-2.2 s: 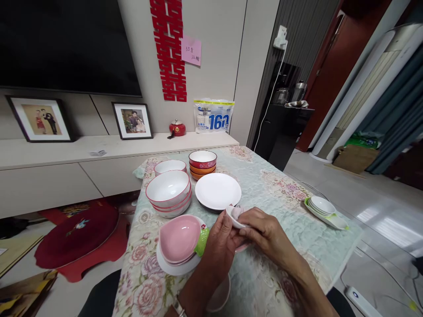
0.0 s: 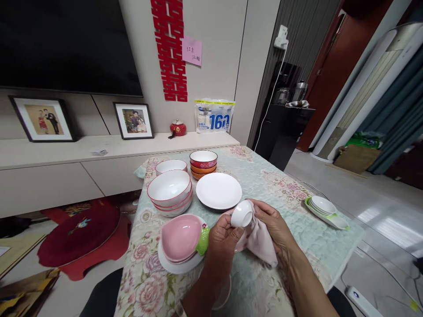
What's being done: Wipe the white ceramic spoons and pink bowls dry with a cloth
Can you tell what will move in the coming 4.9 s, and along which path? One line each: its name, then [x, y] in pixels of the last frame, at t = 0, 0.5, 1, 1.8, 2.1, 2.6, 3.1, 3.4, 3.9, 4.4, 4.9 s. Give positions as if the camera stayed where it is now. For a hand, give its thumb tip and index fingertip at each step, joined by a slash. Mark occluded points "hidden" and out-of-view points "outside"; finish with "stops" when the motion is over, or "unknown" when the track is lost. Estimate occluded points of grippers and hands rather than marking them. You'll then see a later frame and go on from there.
small white ceramic dish: [242, 215] [240, 223] [237, 214] [238, 217] [238, 217] [246, 219] [246, 223] [241, 227] [238, 226] [247, 220] [239, 225]
pale pink cloth: [261, 240] [252, 236] [255, 246] [254, 244] [252, 249] [263, 241] [263, 244] [253, 248] [253, 253] [266, 241] [253, 253]
left hand: [247, 226]/[242, 222] [248, 227]/[248, 226] [241, 220]/[239, 218] [246, 225]/[243, 221] [246, 224]/[245, 220] [247, 232]/[248, 232] [248, 228]/[249, 232] [246, 229]/[247, 233] [247, 229]/[248, 235] [248, 226]/[245, 216] [248, 227]/[247, 232]
right hand: [251, 207]/[246, 201] [246, 218]/[238, 214] [247, 213]/[247, 214] [252, 214]/[247, 216] [247, 219]/[241, 222] [253, 205]/[247, 203] [252, 211]/[248, 208] [246, 217]/[238, 214] [243, 220]/[239, 221] [255, 207]/[250, 205] [244, 220]/[238, 220]

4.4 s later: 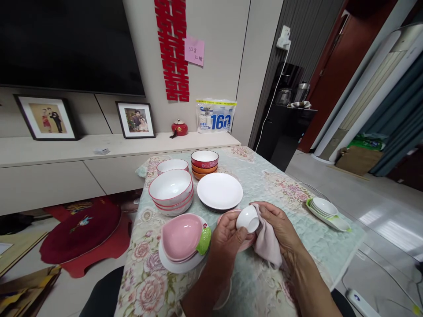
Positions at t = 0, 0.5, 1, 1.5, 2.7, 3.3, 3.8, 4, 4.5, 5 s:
small white ceramic dish: [248, 220] [240, 225] [241, 218] [242, 218] [247, 219] [243, 228] [244, 227] [248, 222] stops
pale pink cloth: [267, 241] [254, 253] [257, 252] [258, 244] [266, 242] [256, 249] [257, 249] [263, 243] [265, 244] [261, 242]
left hand: [249, 226]/[246, 216] [250, 228]/[248, 232] [247, 225]/[246, 227] [246, 226]/[246, 228] [248, 226]/[246, 217] [247, 230]/[251, 235] [247, 232]/[251, 235] [249, 232]/[251, 230] [249, 230]/[250, 224] [249, 230]/[248, 228]
right hand: [257, 207]/[251, 206] [245, 220]/[239, 220] [245, 218]/[246, 220] [251, 209]/[252, 213] [256, 208]/[250, 208] [247, 217]/[242, 213] [249, 217]/[243, 215] [255, 207]/[252, 208] [255, 211]/[252, 212] [256, 206]/[252, 208]

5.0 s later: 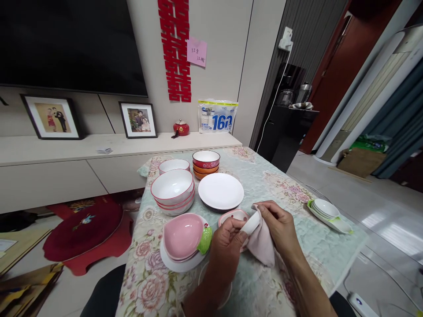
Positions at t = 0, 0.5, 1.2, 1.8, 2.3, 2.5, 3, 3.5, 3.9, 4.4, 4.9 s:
small white ceramic dish: [251, 224] [240, 217] [237, 213] [250, 223] [247, 223] [249, 217] [244, 227] [249, 220] [242, 226] [243, 216] [244, 219]
pale pink cloth: [262, 242] [251, 248] [252, 250] [258, 242] [259, 242] [261, 239] [254, 247] [262, 241] [253, 246] [253, 240] [266, 247]
left hand: [250, 230]/[249, 229] [244, 226]/[240, 223] [242, 222]/[238, 218] [249, 230]/[246, 233] [249, 228]/[243, 232] [249, 226]/[243, 226] [248, 228]/[251, 235] [246, 224]/[249, 225] [249, 229]/[250, 234] [243, 221]/[246, 218] [243, 220]/[245, 216]
right hand: [257, 206]/[253, 209] [246, 215]/[244, 216] [248, 215]/[246, 219] [260, 206]/[256, 209] [255, 207]/[249, 206] [259, 203]/[248, 207] [250, 218]/[240, 211] [260, 203]/[250, 210] [249, 218]/[240, 210] [254, 206]/[246, 204] [255, 210]/[248, 210]

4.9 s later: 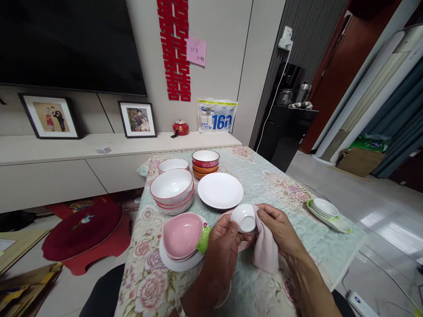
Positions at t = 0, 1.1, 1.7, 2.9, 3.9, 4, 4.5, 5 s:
small white ceramic dish: [243, 218] [247, 227] [243, 221] [244, 222] [236, 211] [240, 211] [284, 199] [327, 205]
pale pink cloth: [266, 247] [257, 254] [257, 253] [258, 256] [255, 258] [251, 251] [261, 249] [259, 248]
left hand: [242, 220]/[244, 215] [240, 218]/[249, 213] [249, 231]/[242, 206] [247, 230]/[241, 208] [226, 213]/[238, 208] [230, 214]/[241, 210] [238, 217]/[234, 205] [236, 218]/[232, 205]
right hand: [254, 209]/[248, 210] [250, 220]/[243, 218] [245, 223]/[240, 220] [246, 224]/[242, 228] [247, 225]/[239, 220] [246, 226]/[239, 228] [290, 208]/[287, 211] [335, 209]/[332, 213]

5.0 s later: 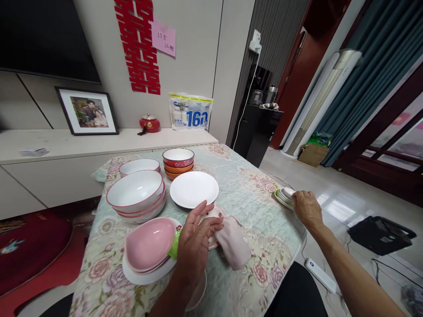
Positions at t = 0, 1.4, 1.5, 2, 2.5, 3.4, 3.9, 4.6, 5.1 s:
pale pink cloth: [232, 241] [230, 238] [231, 232] [230, 251] [235, 246] [225, 226] [213, 213] [214, 213] [238, 225]
small white ceramic dish: [196, 291] [208, 276] [218, 252] [209, 212] [206, 214] [213, 219] [208, 217] [214, 218] [222, 216]
left hand: [209, 217]/[206, 203] [201, 211]/[205, 203] [200, 208]/[204, 203] [199, 209]/[204, 196] [191, 207]/[204, 198] [216, 220]/[214, 200] [200, 210]/[210, 200] [205, 215]/[206, 201] [217, 218]/[214, 215]
right hand: [295, 196]/[293, 200] [219, 288]/[215, 296] [233, 269]/[223, 272] [219, 223]/[213, 223] [227, 221]/[228, 230] [216, 214]/[215, 214] [210, 233]/[207, 231] [213, 232]/[206, 229] [232, 215]/[232, 211]

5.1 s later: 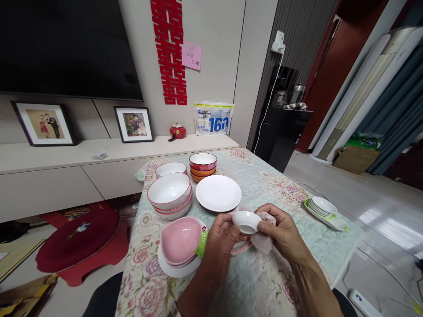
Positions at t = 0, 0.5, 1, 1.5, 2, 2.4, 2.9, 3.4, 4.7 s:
pale pink cloth: [264, 233] [258, 225] [246, 236] [241, 238] [248, 249] [254, 251] [265, 257] [254, 254] [250, 250]
small white ceramic dish: [247, 222] [239, 221] [234, 227] [232, 229] [239, 222] [241, 222] [247, 228] [240, 225] [234, 221]
left hand: [241, 223]/[238, 219] [244, 227]/[240, 227] [242, 232]/[243, 232] [242, 231]/[243, 227] [242, 231]/[241, 231] [245, 230]/[240, 233] [248, 231]/[246, 232] [245, 230]/[242, 231] [242, 225]/[238, 225]
right hand: [257, 222]/[256, 218] [250, 214]/[250, 212] [243, 220]/[235, 210] [240, 226]/[230, 217] [243, 219]/[239, 206] [251, 210]/[242, 207] [258, 212]/[253, 221] [247, 218]/[240, 208] [248, 220]/[241, 218]

